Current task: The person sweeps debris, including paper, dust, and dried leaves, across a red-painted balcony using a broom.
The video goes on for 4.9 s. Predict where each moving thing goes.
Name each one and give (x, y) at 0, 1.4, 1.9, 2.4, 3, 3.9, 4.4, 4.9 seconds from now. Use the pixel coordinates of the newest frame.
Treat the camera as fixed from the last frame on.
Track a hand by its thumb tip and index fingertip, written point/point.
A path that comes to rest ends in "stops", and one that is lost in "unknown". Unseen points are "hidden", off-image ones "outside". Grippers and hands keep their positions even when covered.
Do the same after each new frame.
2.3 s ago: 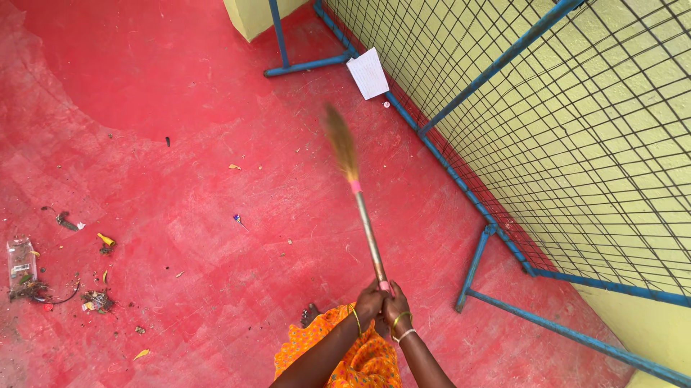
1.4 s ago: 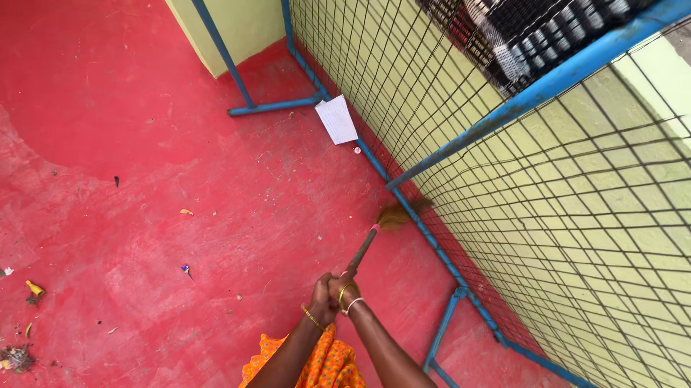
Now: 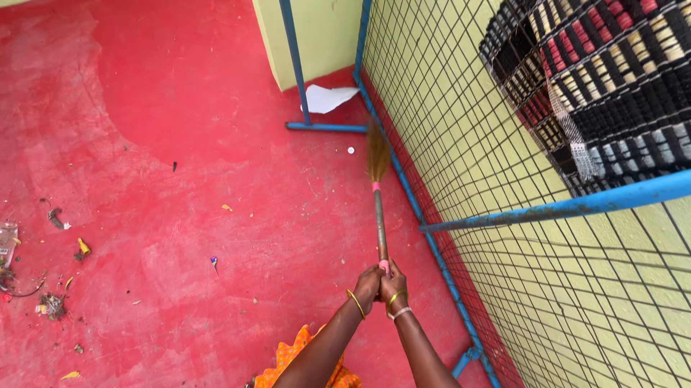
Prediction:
grass broom with metal handle: (377, 190) (326, 240) (247, 196) (257, 189) (368, 194) (316, 144) (334, 102) (342, 107)
white sheet of paper: (326, 98) (322, 101) (322, 101) (322, 101) (322, 101) (322, 101) outside (272, 16)
left hand: (383, 268)/(387, 264) (306, 328)/(306, 324) (270, 284)/(271, 277) (282, 267)/(282, 263) (343, 202)/(350, 211) (393, 206)/(397, 206) (386, 168)/(393, 170) (378, 161)/(386, 164)
right hand: (380, 265)/(384, 254) (292, 324)/(289, 327) (266, 290)/(267, 289) (275, 279)/(270, 276) (331, 206)/(327, 208) (395, 218)/(388, 207) (384, 171)/(380, 165) (382, 154)/(380, 159)

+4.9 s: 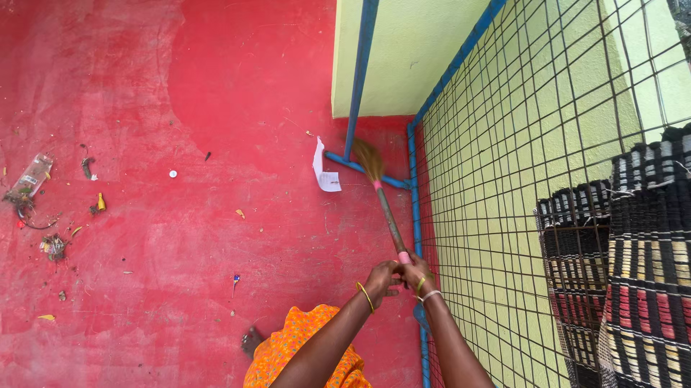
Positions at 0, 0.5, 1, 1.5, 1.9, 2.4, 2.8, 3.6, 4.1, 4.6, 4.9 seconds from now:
grass broom with metal handle: (379, 189) (318, 233) (288, 183) (281, 176) (268, 187) (266, 223) (246, 353) outside (134, 339) (130, 381) outside
white sheet of paper: (324, 170) (265, 174) (129, 56) (142, 18) (142, 18) hidden hidden hidden hidden hidden hidden
left hand: (394, 263)/(400, 267) (331, 294)/(332, 297) (285, 240)/(291, 247) (295, 270)/(298, 280) (295, 244)/(299, 248) (322, 266)/(324, 269) (350, 312)/(333, 319) (305, 333)/(311, 331) (243, 333)/(245, 329) outside/(207, 386) outside
right hand: (400, 253)/(397, 254) (319, 291)/(312, 304) (286, 236)/(280, 240) (289, 270)/(284, 287) (285, 244)/(284, 256) (306, 278)/(310, 285) (346, 326)/(346, 319) (313, 351)/(312, 347) (263, 344)/(252, 327) outside/(210, 385) outside

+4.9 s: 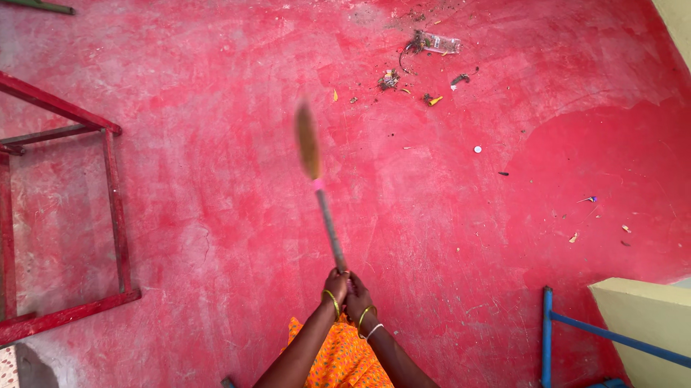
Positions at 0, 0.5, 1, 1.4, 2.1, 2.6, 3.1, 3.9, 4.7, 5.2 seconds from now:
grass broom with metal handle: (320, 190) (416, 186) (350, 170) (397, 114) (417, 100) (330, 85) (410, 47) (428, 23) outside outside
clear plastic packet: (441, 43) (441, 43) (441, 43) (441, 43) (441, 43) (441, 43) (441, 43) outside (548, 63) (548, 63)
yellow cone-shaped scrap: (436, 100) (436, 100) (436, 100) (436, 100) (475, 61) (504, 66) stops
tangled clump of dry debris: (389, 80) (389, 80) (389, 80) (389, 80) (415, 62) (448, 39) (493, 97) stops
curved dark twig with tuft: (411, 46) (411, 46) (411, 46) (411, 46) (411, 46) (411, 46) (411, 46) outside (555, 46) (555, 46)
yellow dried leaf: (335, 95) (335, 95) (335, 95) (335, 95) (393, 86) (465, 74) (471, 124) stops
small white wrapper scrap: hidden hidden hidden hidden (400, 46) (400, 46) (472, 109) (471, 140) stops
left hand: (352, 267)/(355, 269) (395, 250)/(397, 252) (374, 219)/(375, 222) (395, 197)/(394, 190) (389, 169)/(388, 170) (347, 139)/(345, 145) (391, 121)/(389, 121) (416, 95)/(415, 95) (369, 37)/(367, 41) (377, 35)/(376, 37)
right hand: (348, 285)/(348, 271) (380, 263)/(390, 256) (371, 228)/(364, 223) (382, 204)/(385, 195) (380, 174)/(379, 173) (339, 145)/(334, 143) (379, 130)/(382, 123) (408, 100)/(412, 97) (367, 39)/(363, 41) (367, 40)/(368, 42)

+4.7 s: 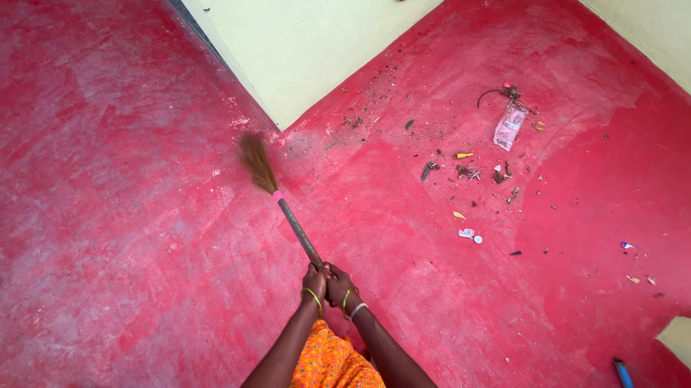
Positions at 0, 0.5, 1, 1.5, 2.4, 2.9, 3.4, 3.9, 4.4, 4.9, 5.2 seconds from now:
grass broom with metal handle: (280, 199) (319, 171) (383, 159) (353, 136) (435, 167) (466, 196) (450, 234) (469, 247) (556, 256) (446, 213) (509, 176)
clear plastic packet: (510, 126) (510, 126) (510, 126) (510, 126) (510, 126) (510, 126) (610, 133) (623, 140) (626, 124) (592, 82) (531, 75)
yellow cone-shaped scrap: (463, 155) (463, 155) (463, 155) (463, 155) (463, 155) (463, 155) (631, 203) (594, 196) stops
tangled clump of dry debris: (468, 172) (468, 172) (468, 172) (468, 172) (468, 172) (468, 172) (554, 195) (564, 204) (615, 182) (673, 157) (602, 156)
dark dried leaf: (429, 169) (429, 169) (429, 169) (429, 169) hidden hidden hidden hidden hidden (603, 178) (594, 179)
yellow dried leaf: (459, 216) (459, 216) (459, 216) (459, 216) (459, 216) (459, 216) (459, 216) (459, 216) (512, 204) (572, 190) (563, 191)
left hand: (328, 264)/(327, 264) (337, 263)/(336, 262) (380, 228)/(380, 232) (353, 195)/(350, 198) (433, 242)/(435, 225) (424, 275)/(427, 268) (431, 311)/(435, 301) (458, 334)/(459, 321) (571, 354)/(584, 336) (463, 289)/(449, 282) (454, 262)/(445, 265)
right hand: (327, 270)/(322, 263) (328, 274)/(329, 265) (373, 237)/(371, 231) (348, 203)/(344, 196) (392, 246)/(399, 243) (437, 266)/(434, 266) (466, 319)/(467, 316) (481, 371)/(488, 362) (540, 348)/(550, 342) (458, 295)/(460, 287) (470, 247)/(479, 242)

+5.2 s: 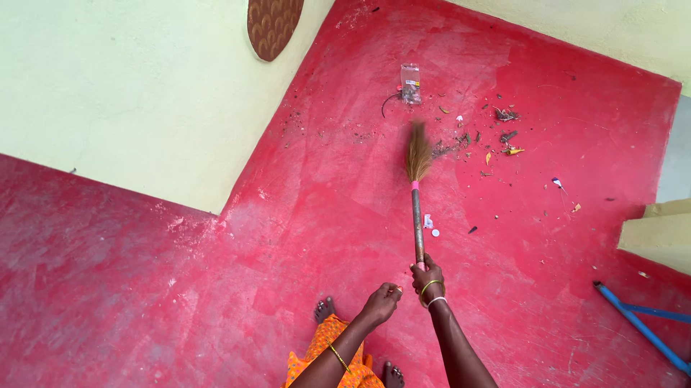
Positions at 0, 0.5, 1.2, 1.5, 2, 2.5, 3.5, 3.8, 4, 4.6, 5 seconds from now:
grass broom with metal handle: (416, 189) (305, 192) (287, 201) (286, 156) (294, 139) (362, 92) (319, 28) (294, 78) (333, 69) (318, 92) (360, 35)
clear plastic packet: (410, 83) (410, 83) (362, 37) (373, 66) (373, 66) (373, 66) (373, 66) (373, 66) (373, 66) outside (470, 25)
left hand: (402, 289)/(399, 291) (351, 246)/(353, 253) (357, 231)/(366, 246) (336, 184)/(339, 189) (347, 180)/(344, 178) (390, 167)/(387, 164) (339, 90)/(335, 88) (337, 125)/(334, 130) (351, 118)/(348, 119) (359, 132)/(355, 138) (367, 111)/(366, 114)
right hand: (411, 267)/(418, 256) (347, 250)/(346, 243) (353, 244)/(348, 239) (334, 196)/(327, 199) (348, 192)/(344, 187) (390, 178)/(395, 170) (336, 100)/(340, 92) (335, 123)/(338, 123) (343, 132)/(347, 131) (349, 139)/(352, 143) (357, 116)/(370, 109)

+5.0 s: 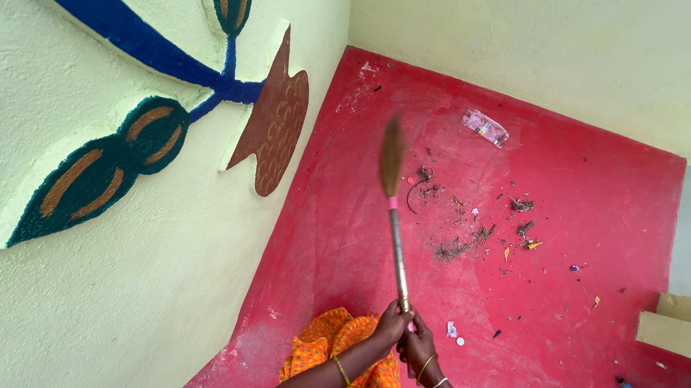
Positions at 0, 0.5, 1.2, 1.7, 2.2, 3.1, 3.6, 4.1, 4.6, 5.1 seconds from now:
grass broom with metal handle: (393, 206) (376, 172) (353, 148) (374, 140) (454, 146) (355, 47) (374, 44) (360, 73) (418, 99) (449, 141)
clear plastic packet: (486, 127) (486, 127) (486, 127) (514, 60) (485, 82) stops
small blue candy wrapper: (574, 268) (574, 268) (574, 268) (630, 166) (624, 160) stops
tangled clump of dry debris: (521, 205) (521, 205) (521, 205) (567, 126) (549, 153) stops
yellow dried leaf: (506, 253) (506, 253) (506, 253) (558, 208) (599, 211) hidden hidden hidden hidden hidden
left hand: (413, 312)/(410, 306) (380, 255)/(382, 256) (382, 227)/(382, 214) (402, 225)/(396, 216) (445, 228)/(441, 225) (366, 102)/(368, 110) (373, 95)/(376, 97) (384, 129)/(386, 134) (412, 172)/(416, 179) (437, 216)/(437, 213)
right hand: (407, 328)/(415, 304) (375, 262)/(375, 252) (382, 229)/(380, 219) (404, 235)/(404, 219) (440, 235)/(448, 222) (363, 107)/(354, 111) (368, 101)/(364, 102) (382, 137)/(381, 136) (408, 184)/(408, 179) (432, 220)/(435, 211)

